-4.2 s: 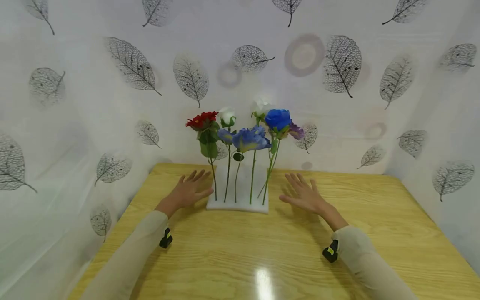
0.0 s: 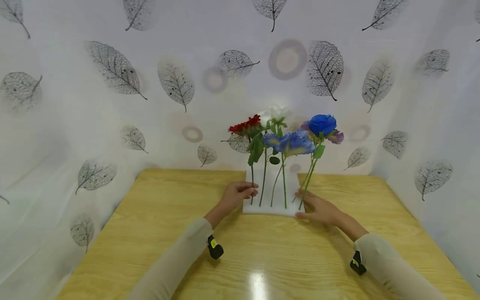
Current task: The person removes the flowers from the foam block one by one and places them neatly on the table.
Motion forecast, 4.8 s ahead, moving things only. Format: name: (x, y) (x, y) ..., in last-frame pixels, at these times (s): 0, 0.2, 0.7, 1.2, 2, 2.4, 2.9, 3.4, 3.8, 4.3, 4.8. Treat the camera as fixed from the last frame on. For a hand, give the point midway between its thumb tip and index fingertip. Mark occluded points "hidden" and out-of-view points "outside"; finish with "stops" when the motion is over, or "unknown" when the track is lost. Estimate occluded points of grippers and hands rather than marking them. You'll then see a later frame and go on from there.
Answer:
red flower with stem: (253, 155) (253, 154) (247, 148) (227, 143) (212, 163) (212, 174) (211, 184) (210, 192) (210, 193) (210, 194) (208, 197)
left hand: (255, 189) (255, 188) (253, 183) (235, 180) (210, 196) (207, 205) (207, 211) (208, 216) stops

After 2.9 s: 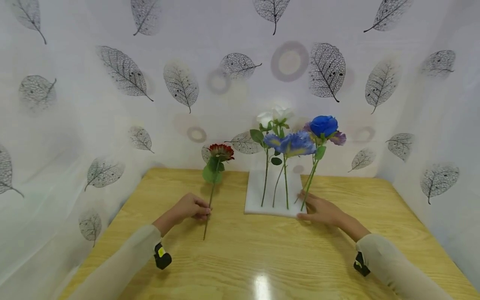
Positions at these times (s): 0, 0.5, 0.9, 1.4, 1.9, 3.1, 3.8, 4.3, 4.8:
red flower with stem: (214, 183) (213, 191) (213, 193) (212, 193) stops
left hand: (209, 210) (210, 214) (210, 216) (209, 215) (208, 214) (265, 196) stops

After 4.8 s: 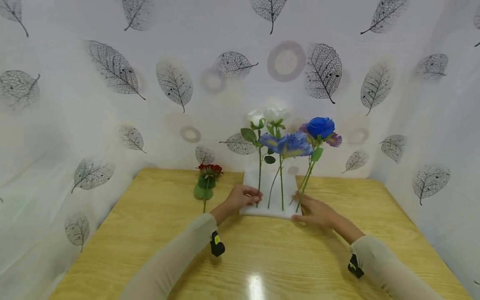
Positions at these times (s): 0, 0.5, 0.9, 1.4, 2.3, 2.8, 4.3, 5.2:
small white rose with dark leaves: (260, 152) (256, 147) (245, 143) (219, 142) (182, 161) (180, 174) (173, 199) (176, 203)
left hand: (261, 197) (258, 192) (247, 189) (218, 189) (175, 204) (167, 215) (161, 231) (165, 232)

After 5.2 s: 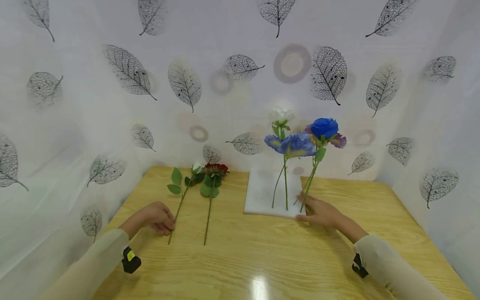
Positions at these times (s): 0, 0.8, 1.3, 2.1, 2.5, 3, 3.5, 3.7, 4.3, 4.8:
wide lavender-blue flower with stem: (287, 161) (287, 161) (287, 161) (285, 162) (285, 161) (286, 162) (286, 161) (284, 160) (279, 146) (248, 134)
left hand: (173, 227) (187, 197) (228, 186) (273, 199) (275, 202) (276, 202) (276, 201) (275, 200) (271, 190) (246, 180)

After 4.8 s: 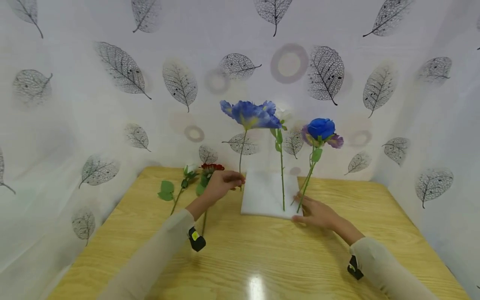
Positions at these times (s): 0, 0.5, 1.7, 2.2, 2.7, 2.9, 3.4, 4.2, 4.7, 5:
wide lavender-blue flower with stem: (245, 134) (211, 135) (182, 165) (168, 176) (162, 184) (162, 186) (165, 188) (167, 191) stops
left hand: (243, 181) (210, 184) (176, 205) (161, 214) (154, 220) (153, 220) (156, 221) (158, 224) (160, 222) (169, 206)

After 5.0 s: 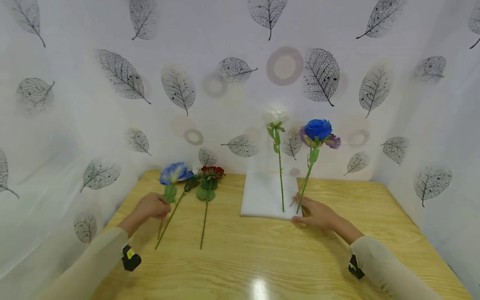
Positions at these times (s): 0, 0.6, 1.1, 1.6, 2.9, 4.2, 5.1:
large white rose with light green stem: (279, 155) (279, 155) (279, 155) (279, 154) (284, 153) (244, 131) (196, 159)
left hand: (169, 208) (237, 187) (273, 191) (284, 198) (286, 198) (245, 182) (184, 203)

